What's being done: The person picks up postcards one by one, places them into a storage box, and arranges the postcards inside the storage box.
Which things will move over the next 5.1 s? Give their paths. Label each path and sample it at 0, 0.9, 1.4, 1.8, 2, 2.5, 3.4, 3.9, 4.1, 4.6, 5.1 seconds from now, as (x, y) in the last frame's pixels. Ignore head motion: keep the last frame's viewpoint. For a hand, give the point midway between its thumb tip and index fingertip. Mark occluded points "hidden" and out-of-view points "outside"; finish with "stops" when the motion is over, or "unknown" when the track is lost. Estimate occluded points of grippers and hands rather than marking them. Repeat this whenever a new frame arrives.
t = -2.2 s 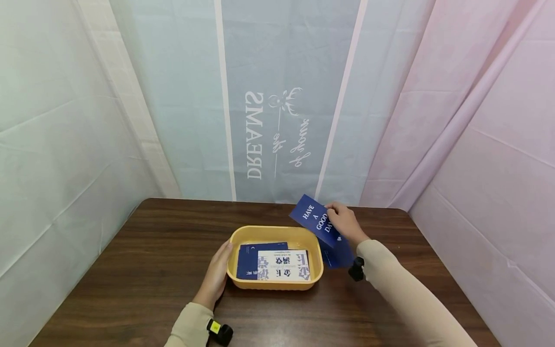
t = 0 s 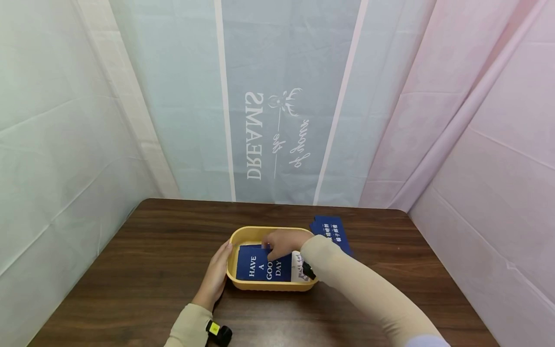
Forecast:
right hand: (268, 258) (264, 266) (263, 266) (265, 265) (269, 261) (286, 247) (329, 231) (347, 235) (346, 237) (347, 236) (348, 231)

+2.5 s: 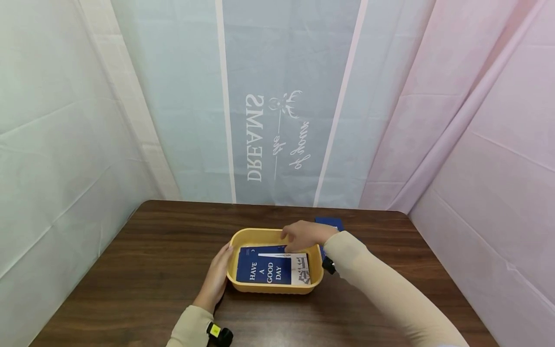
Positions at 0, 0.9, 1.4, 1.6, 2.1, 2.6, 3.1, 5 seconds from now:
blue postcard with two rows of bold Chinese characters: (330, 225) (330, 225) (331, 234) (331, 234) (333, 234) (334, 232) (336, 228) (283, 247)
right hand: (286, 248) (329, 233) (347, 237) (347, 238) (347, 238) (348, 233) (352, 226) (291, 232)

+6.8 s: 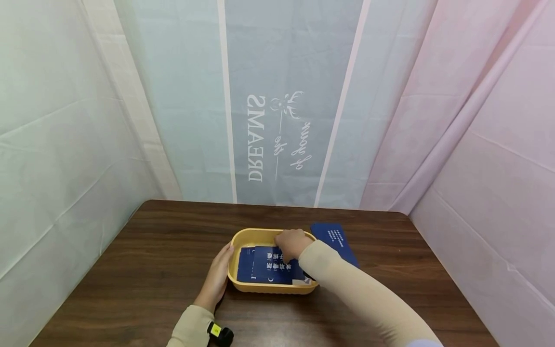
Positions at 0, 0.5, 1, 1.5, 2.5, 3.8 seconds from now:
right hand: (285, 256) (286, 257) (290, 250) (300, 238) (345, 244) (349, 248)

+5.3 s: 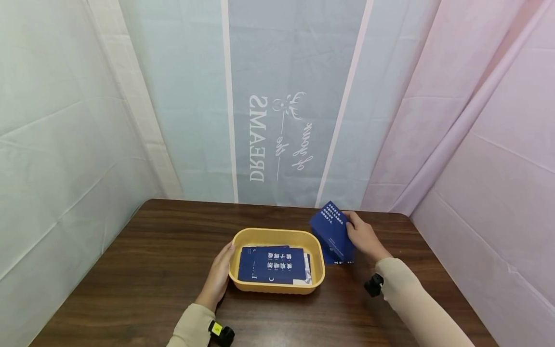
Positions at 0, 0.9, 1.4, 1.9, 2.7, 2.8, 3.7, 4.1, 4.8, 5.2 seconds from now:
blue postcard with four lines of small Chinese text: (333, 230) (299, 238) (291, 254) (288, 264) stops
right hand: (350, 218) (308, 225) (297, 240) (295, 255) (293, 262) (293, 262) (294, 263) (293, 262) (292, 254) (304, 237)

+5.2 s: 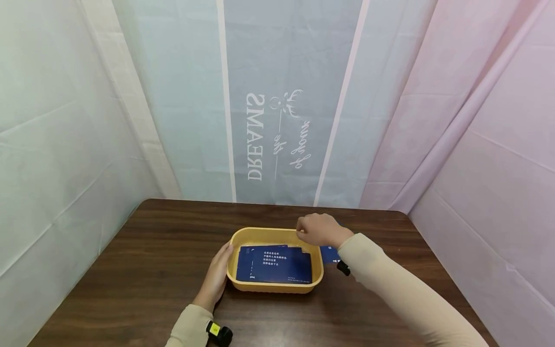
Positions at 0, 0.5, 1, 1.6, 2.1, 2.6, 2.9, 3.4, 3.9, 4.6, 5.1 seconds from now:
blue postcard with three centered lines of Chinese text: (330, 251) (330, 251) (330, 251) (331, 241) (333, 240) (334, 239) (336, 240) (339, 239) (340, 240) (316, 223) (291, 236)
right hand: (302, 236) (326, 230) (337, 238) (346, 239) (347, 241) (347, 242) (351, 241) (354, 240) (355, 235) (327, 214) (303, 222)

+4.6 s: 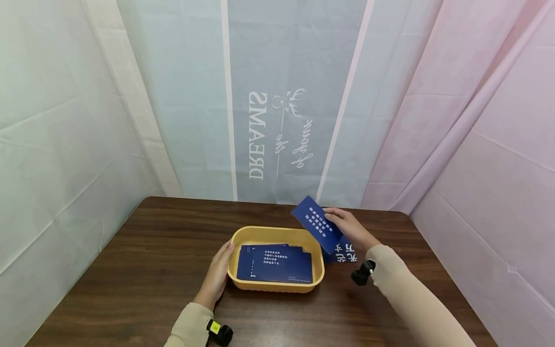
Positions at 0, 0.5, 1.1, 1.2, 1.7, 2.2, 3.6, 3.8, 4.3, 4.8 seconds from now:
blue postcard with three centered lines of Chinese text: (318, 224) (293, 235) (270, 251) (268, 253) (261, 262) (263, 264) stops
right hand: (329, 214) (304, 221) (277, 235) (274, 238) (268, 248) (265, 258) (262, 263) (261, 260) (275, 241) (302, 227)

